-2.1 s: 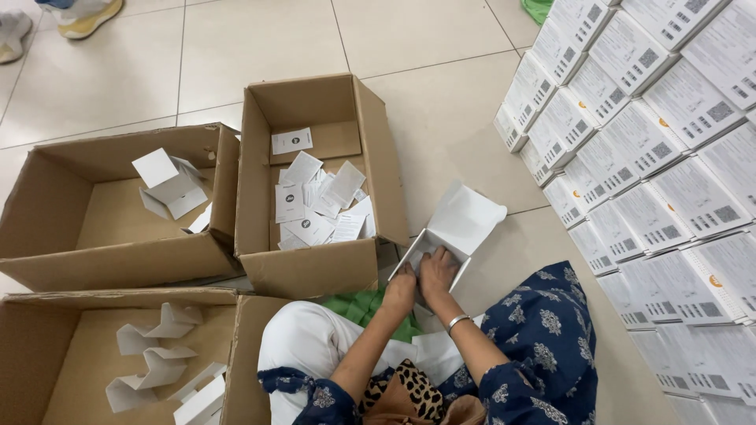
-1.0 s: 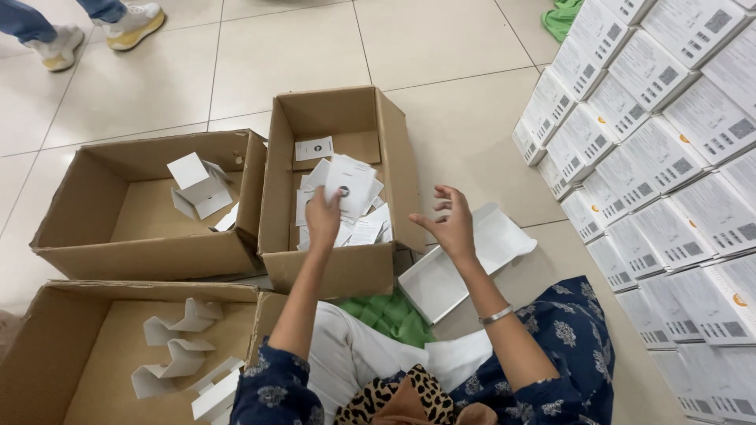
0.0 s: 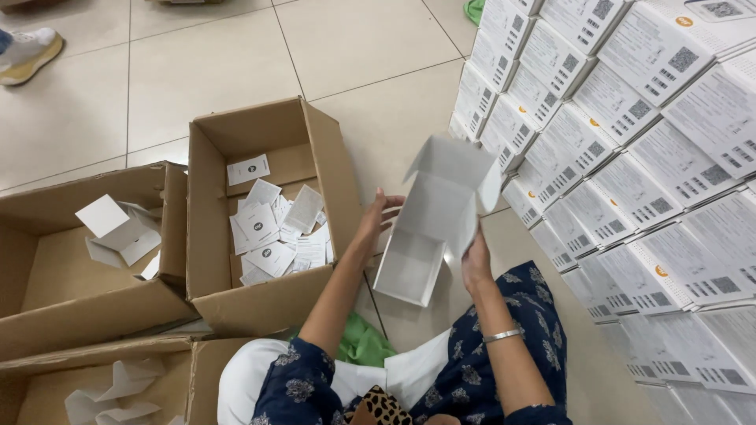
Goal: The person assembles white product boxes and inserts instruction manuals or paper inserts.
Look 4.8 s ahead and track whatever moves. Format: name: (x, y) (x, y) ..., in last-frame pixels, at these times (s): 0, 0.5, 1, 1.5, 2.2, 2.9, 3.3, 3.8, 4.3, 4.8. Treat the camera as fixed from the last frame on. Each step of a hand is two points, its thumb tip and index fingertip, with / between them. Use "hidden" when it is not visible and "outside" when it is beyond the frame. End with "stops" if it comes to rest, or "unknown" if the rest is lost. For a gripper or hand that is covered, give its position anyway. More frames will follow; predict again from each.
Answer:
white product box: (431, 224) (407, 277) (392, 284) outside outside outside outside outside outside hidden
white product box: hidden hidden hidden outside outside outside (443, 183) (409, 253) (410, 262) (413, 261)
left hand: (378, 192)/(403, 202) (386, 257)/(385, 259) (332, 233)/(321, 196) (329, 230)/(317, 193) (477, 141)/(455, 108) outside (410, 191)/(397, 191) (379, 255)/(374, 249) (379, 260)/(378, 252) (374, 255)/(372, 247)
right hand: (477, 220)/(464, 210) (430, 259)/(446, 246) (404, 312)/(374, 319) (410, 133)/(402, 102) (536, 97)/(558, 69) outside (488, 189)/(484, 191) (439, 256)/(435, 263) (436, 257)/(436, 269) (436, 255)/(464, 264)

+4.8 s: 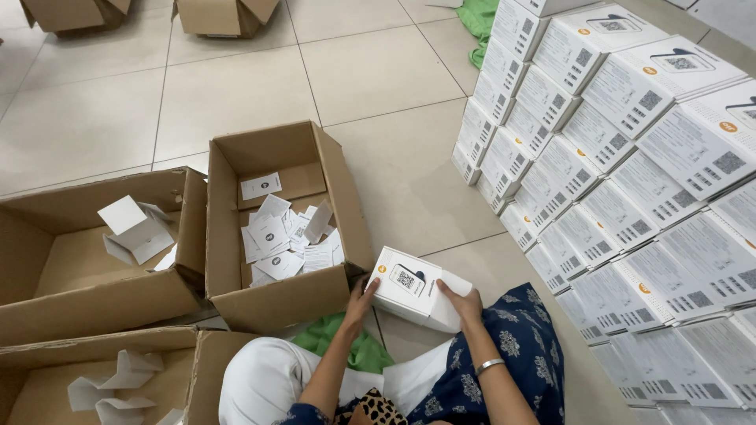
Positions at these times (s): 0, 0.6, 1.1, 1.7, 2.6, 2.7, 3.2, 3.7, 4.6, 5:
white product box: (413, 288) (422, 273) (425, 267) (424, 261) (412, 271) stops
white folded cardboard insert: hidden hidden (424, 282) (431, 277) (425, 272) (388, 242) (134, 268) (116, 279) stops
white cardboard tray insert: hidden hidden hidden hidden hidden (406, 288) (406, 288) (433, 293) outside (83, 413)
left hand: (376, 280)/(375, 274) (409, 278)/(400, 257) (402, 244)/(398, 241) (377, 187)/(386, 157) (417, 292)/(408, 254) (388, 268)/(363, 234) (202, 234)/(143, 215) (427, 300)/(428, 278) (150, 367)/(128, 345) (414, 280)/(417, 264)
right hand: (436, 283)/(462, 294) (415, 278)/(415, 264) (419, 292)/(425, 275) (413, 312)/(424, 307) (430, 296)/(430, 233) (390, 276)/(397, 208) (292, 277)/(296, 237) (442, 303)/(432, 280) (189, 360)/(157, 340) (421, 283)/(421, 267)

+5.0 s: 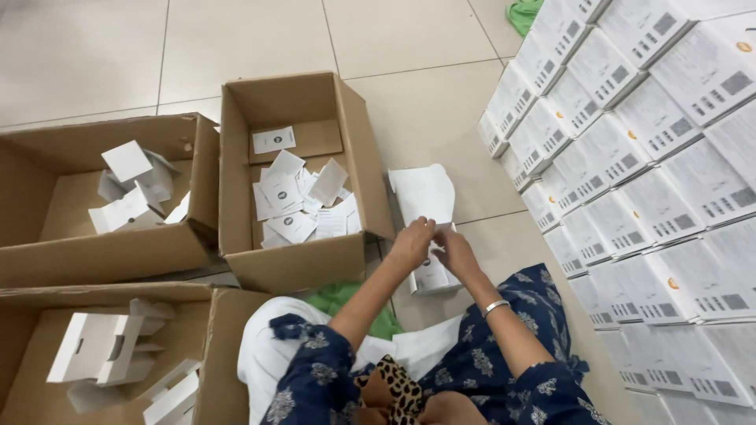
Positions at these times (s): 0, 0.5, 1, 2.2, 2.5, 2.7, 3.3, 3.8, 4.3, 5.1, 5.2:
white product box: (428, 230) (432, 227) (422, 238) (425, 222) (437, 218) (438, 255) (423, 237) outside stops
white instruction leaflets: (432, 272) (436, 262) (419, 226) (271, 195) (271, 195) (271, 195) (271, 195) (271, 195) hidden hidden hidden
white product box: (751, 58) (751, 58) (751, 58) (751, 58) (751, 58) (751, 58) (751, 58) (751, 58) (751, 58) (539, 131) (489, 175)
left hand: (426, 243)/(431, 227) (416, 248)/(421, 238) (412, 214)/(396, 198) (387, 181)/(389, 191) (377, 186)/(397, 192) (401, 214)/(398, 223) (353, 203)/(341, 165) (356, 202)/(344, 158) (592, 128)/(566, 110) (499, 145)/(483, 141) (454, 177)/(441, 172)
right hand: (433, 247)/(435, 231) (425, 285)/(427, 239) (418, 245)/(422, 228) (450, 189)/(436, 192) (469, 215)/(465, 192) (477, 225)/(466, 216) (412, 272)/(392, 266) (431, 150)/(424, 130) (681, 60)/(736, 27) (579, 141)/(606, 135) (532, 192)/(535, 182)

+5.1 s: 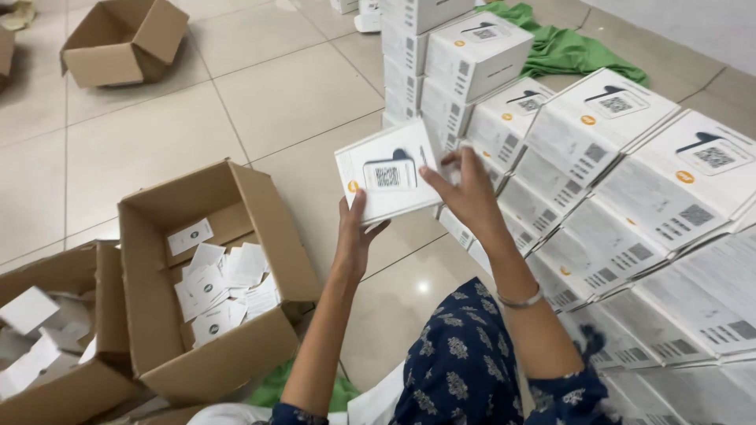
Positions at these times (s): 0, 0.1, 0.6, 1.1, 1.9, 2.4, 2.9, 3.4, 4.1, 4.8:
white product box: (389, 172) (371, 217) (378, 290) (362, 289) (352, 289) stops
white folded cardboard insert: hidden hidden hidden (365, 308) (367, 302) (369, 298) (55, 295) (32, 350) stops
white cardboard tray insert: hidden hidden hidden hidden hidden (367, 321) (367, 321) (367, 321) (199, 309) outside
left hand: (360, 193)/(359, 189) (341, 228)/(337, 224) (346, 281)/(341, 279) (343, 281)/(338, 263) (357, 286)/(359, 259) (355, 302)/(356, 290) (54, 318)/(52, 321) (284, 267)/(272, 256) (202, 317)/(192, 284) (296, 306)/(291, 292)
right hand: (421, 173)/(447, 160) (408, 223)/(418, 210) (401, 295)/(410, 290) (365, 282)/(358, 282) (382, 313)/(362, 282) (368, 287)/(365, 280) (105, 349)/(95, 293) (328, 281)/(330, 275) (220, 317)/(198, 287) (311, 301)/(311, 296)

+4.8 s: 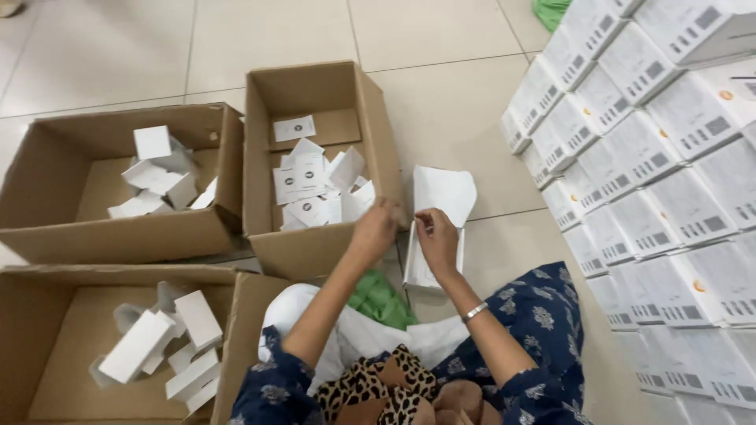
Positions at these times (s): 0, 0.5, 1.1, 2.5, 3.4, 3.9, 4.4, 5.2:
white product box: (437, 227) (448, 227) (449, 237) (481, 195) (444, 259) (468, 224) outside outside
white instruction leaflets: hidden hidden (438, 256) (309, 151) stops
white product box: (697, 26) (697, 26) (697, 26) (697, 26) (697, 26) (697, 26) (697, 26) outside
left hand: (397, 220)/(396, 206) (440, 272)/(428, 248) (434, 265)/(429, 244) (420, 164)/(442, 180) (421, 243)/(417, 223) (385, 190)/(385, 162) (376, 192)/(372, 165) (674, 49)/(646, 20)
right hand: (417, 221)/(418, 216) (437, 251)/(438, 235) (452, 256)/(450, 253) (536, 196)/(504, 198) (460, 251)/(477, 235) (426, 284)/(407, 260) (464, 139)/(458, 109) outside

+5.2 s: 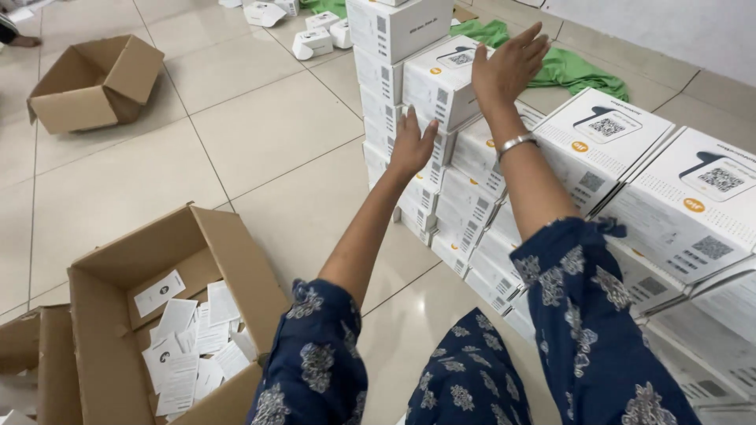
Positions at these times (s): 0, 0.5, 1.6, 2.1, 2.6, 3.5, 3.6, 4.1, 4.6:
white product box: (446, 78) (415, 142) (348, 366) (356, 370) (335, 375) (326, 347) (326, 345) (286, 385) (286, 385)
white folded cardboard insert: hidden hidden hidden hidden hidden (339, 360) (340, 358) (162, 370) outside
left hand: (436, 123)/(409, 106) (369, 169)/(362, 168) (310, 368)/(321, 364) (324, 360)/(313, 348) (326, 379)/(312, 349) (337, 350)/(319, 329) (338, 353)/(314, 330) (165, 385)/(180, 385) outside
right hand: (482, 43)/(542, 25) (437, 150)/(472, 136) (373, 355)/(381, 360) (391, 355)/(395, 353) (353, 362)/(351, 356) (356, 367)/(332, 336) (357, 374)/(333, 337) (204, 395)/(154, 388) outside/(154, 407)

